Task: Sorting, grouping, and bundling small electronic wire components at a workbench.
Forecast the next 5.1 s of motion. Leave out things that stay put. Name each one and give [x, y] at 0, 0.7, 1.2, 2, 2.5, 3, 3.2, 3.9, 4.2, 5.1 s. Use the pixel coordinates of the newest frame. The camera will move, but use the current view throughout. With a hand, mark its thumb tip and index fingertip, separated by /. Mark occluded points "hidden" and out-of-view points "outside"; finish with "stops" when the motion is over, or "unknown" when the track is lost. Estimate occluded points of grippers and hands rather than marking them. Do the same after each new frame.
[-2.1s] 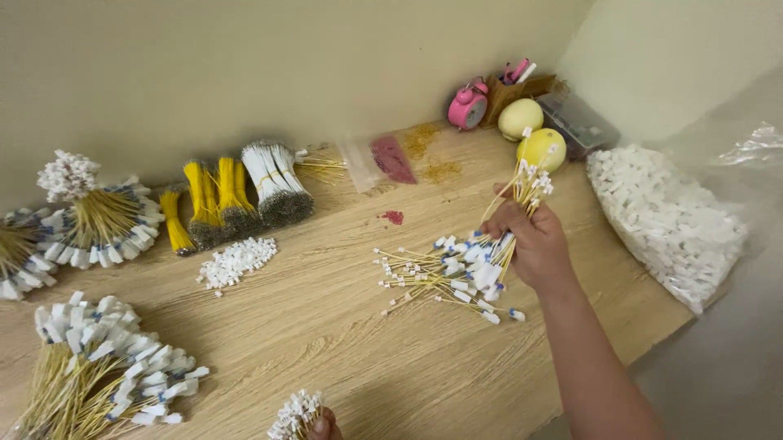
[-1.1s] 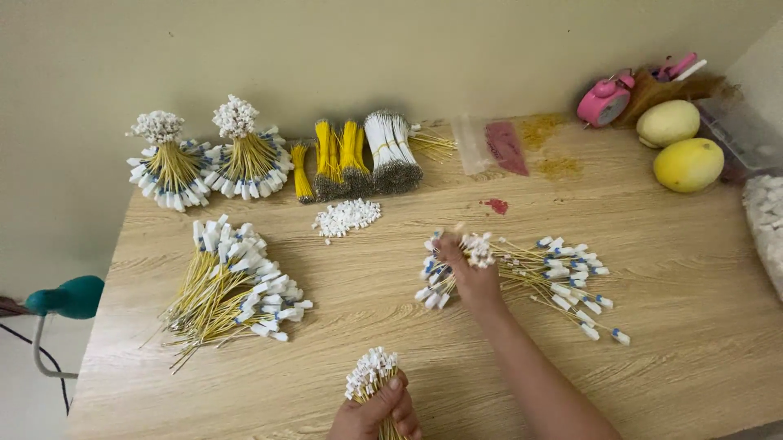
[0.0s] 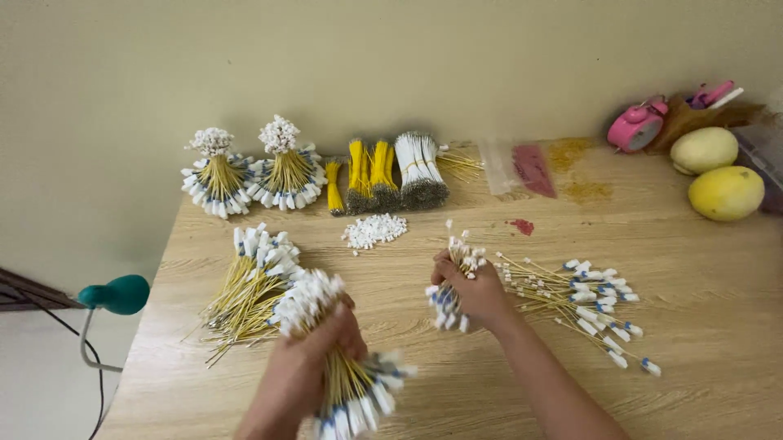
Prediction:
large bundle of yellow wires with white connectors: [333, 352] [351, 304] [375, 310] [358, 336] [367, 312] [387, 326] [367, 328] [372, 340] [379, 342] [400, 335]
handful of yellow wires with white connectors: [456, 279] [449, 287] [436, 293] [430, 290] [417, 286] [407, 299] [415, 295] [445, 289] [449, 286] hidden
left hand: [345, 312]/[354, 311] [383, 267]/[386, 285] [412, 282]/[407, 275] [385, 292]/[386, 304] [401, 271]/[402, 288] [406, 277]/[410, 299] [388, 277]/[392, 300] [394, 303]/[391, 321] [416, 307]/[408, 307] [397, 285]/[413, 279]
right hand: [438, 266]/[435, 266] [424, 287]/[428, 277] [418, 297]/[425, 282] [408, 278]/[413, 250] [399, 289]/[410, 233] [397, 294]/[401, 229] [397, 305]/[398, 232] [442, 250]/[435, 246] [456, 230]/[446, 237] [405, 272]/[401, 242]

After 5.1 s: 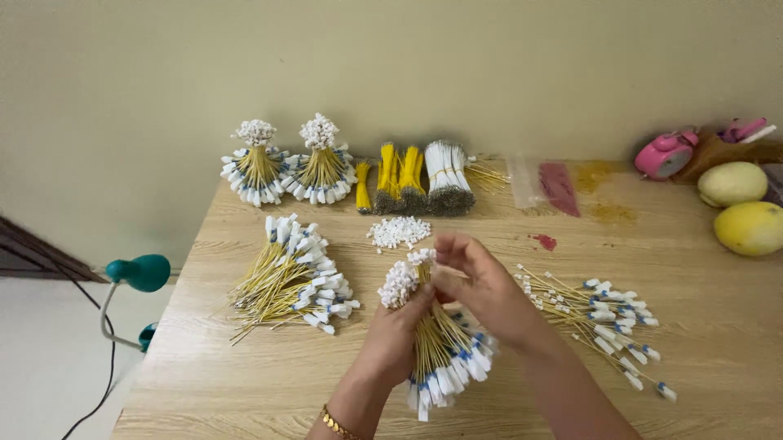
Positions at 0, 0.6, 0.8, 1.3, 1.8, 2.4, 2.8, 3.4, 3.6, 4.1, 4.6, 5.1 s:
large bundle of yellow wires with white connectors: [426, 332] [430, 341] [428, 345] [430, 355] [431, 359] [433, 366] [423, 376] [399, 381] [393, 381] [401, 387] stops
small bunch of yellow wires with white connectors: hidden hidden hidden hidden hidden hidden hidden hidden hidden hidden [598, 305] [630, 259]
left hand: [427, 284]/[442, 280] [434, 300]/[445, 289] [430, 301]/[443, 287] [432, 312]/[456, 297] [421, 307]/[450, 319] [428, 316]/[458, 325] [433, 342]/[438, 349] [398, 345]/[411, 349] [394, 347]/[407, 350] [403, 355]/[414, 356] stops
right hand: [439, 271]/[434, 244] [442, 281]/[431, 264] [442, 280]/[434, 257] [443, 314]/[415, 260] [442, 296]/[420, 258] [440, 307]/[427, 292] [430, 319]/[404, 300] [595, 349]/[605, 348] [600, 338]/[610, 339] [558, 325]/[565, 317] [574, 304]/[578, 285] [626, 264]/[627, 258]

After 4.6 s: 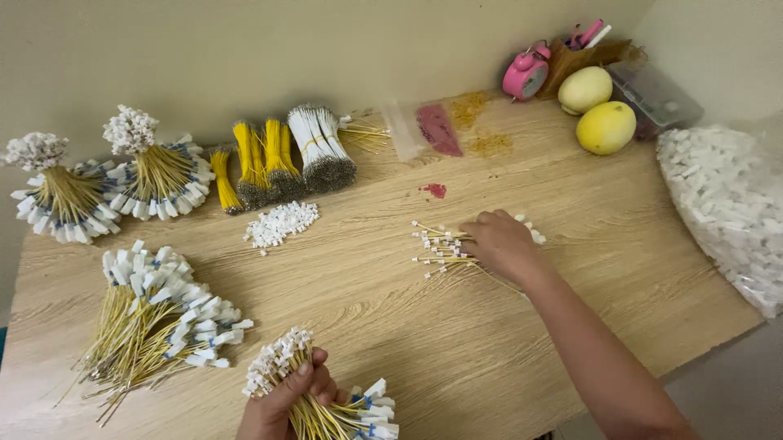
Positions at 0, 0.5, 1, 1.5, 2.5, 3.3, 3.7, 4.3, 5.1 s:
large bundle of yellow wires with white connectors: [312, 398] [310, 395] [311, 397] [292, 386] [328, 354] [275, 371] [291, 377] [298, 374] [306, 386]
small bunch of yellow wires with white connectors: [483, 242] [500, 190] [423, 255] [394, 294] [357, 309] hidden hidden hidden hidden
small bunch of yellow wires with white connectors: hidden hidden hidden hidden hidden hidden [479, 229] [498, 203] [483, 195]
left hand: [305, 363]/[322, 357] [305, 365]/[322, 355] [307, 363]/[322, 352] [300, 343]/[312, 328] [345, 339]/[348, 326] [268, 345]/[271, 336] [284, 349]/[286, 343] [293, 355]/[299, 350] [301, 358]/[307, 348]
right hand: [463, 247]/[464, 228] [497, 197]/[498, 190] [429, 250]/[419, 240] [395, 286]/[383, 282] [347, 299]/[334, 293] [456, 258]/[454, 229] [466, 256]/[477, 225] [490, 208]/[495, 202] [505, 168]/[485, 155]

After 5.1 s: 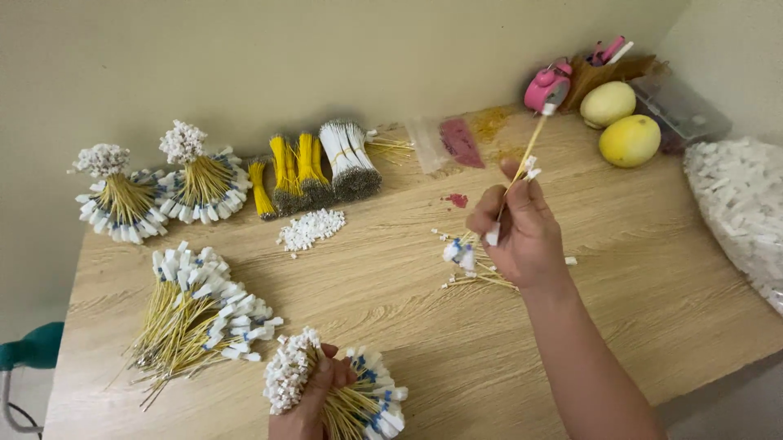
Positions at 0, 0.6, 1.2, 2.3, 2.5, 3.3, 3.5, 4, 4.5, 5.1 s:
large bundle of yellow wires with white connectors: [328, 389] [335, 393] [336, 393] [334, 389] [343, 375] [325, 364] [327, 372] [337, 372] [342, 374] [347, 373]
small bunch of yellow wires with white connectors: [502, 210] [433, 288] [410, 283] [401, 286] [393, 299] hidden hidden hidden hidden hidden
small bunch of yellow wires with white connectors: hidden [510, 280] [510, 280] [510, 280] [510, 280] [510, 280] [505, 273] [497, 254] [477, 256] [460, 277]
left hand: [324, 361]/[330, 352] [332, 358]/[337, 351] [334, 360]/[340, 352] [335, 356]/[340, 345] [351, 356]/[356, 343] [328, 336]/[333, 331] [322, 341]/[326, 335] [335, 344]/[338, 338] [339, 342]/[343, 341] [346, 346]/[347, 337]
right hand: [524, 185]/[504, 172] [433, 284]/[446, 292] [405, 285]/[408, 284] [397, 279]/[385, 276] [388, 292]/[376, 296] [489, 290]/[492, 267] [496, 291]/[500, 257] [495, 260]/[496, 259] [466, 262]/[456, 261] [454, 262]/[444, 259]

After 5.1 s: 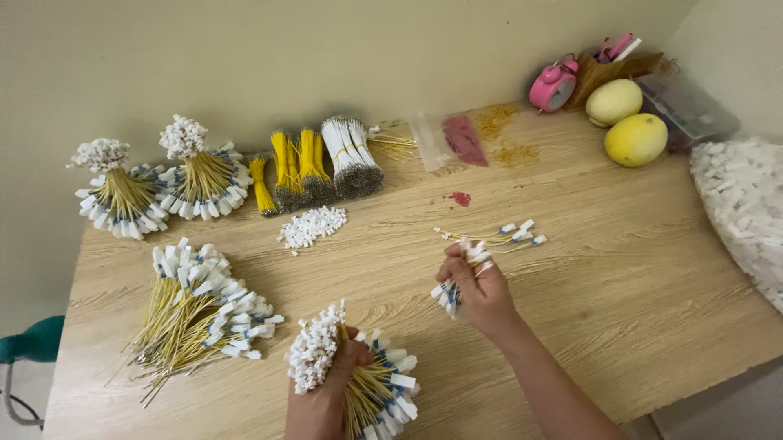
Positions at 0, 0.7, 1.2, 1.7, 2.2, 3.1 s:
large bundle of yellow wires with white connectors: [347, 372] [378, 355] [352, 359] [348, 368] [357, 371] [363, 373]
small bunch of yellow wires with white connectors: [462, 276] [409, 335] hidden hidden hidden hidden
small bunch of yellow wires with white connectors: [492, 237] [492, 237] [492, 237] [494, 248] [474, 254] [442, 260]
left hand: [347, 344]/[348, 335] [399, 346]/[403, 312] [357, 330]/[363, 330] [348, 342]/[341, 322] [360, 348]/[358, 332] [366, 353]/[362, 333]
right hand: [456, 260]/[446, 257] [397, 308]/[376, 279] [458, 251]/[457, 221] [478, 247]/[483, 241] [459, 258]/[473, 258] [445, 248]/[436, 255]

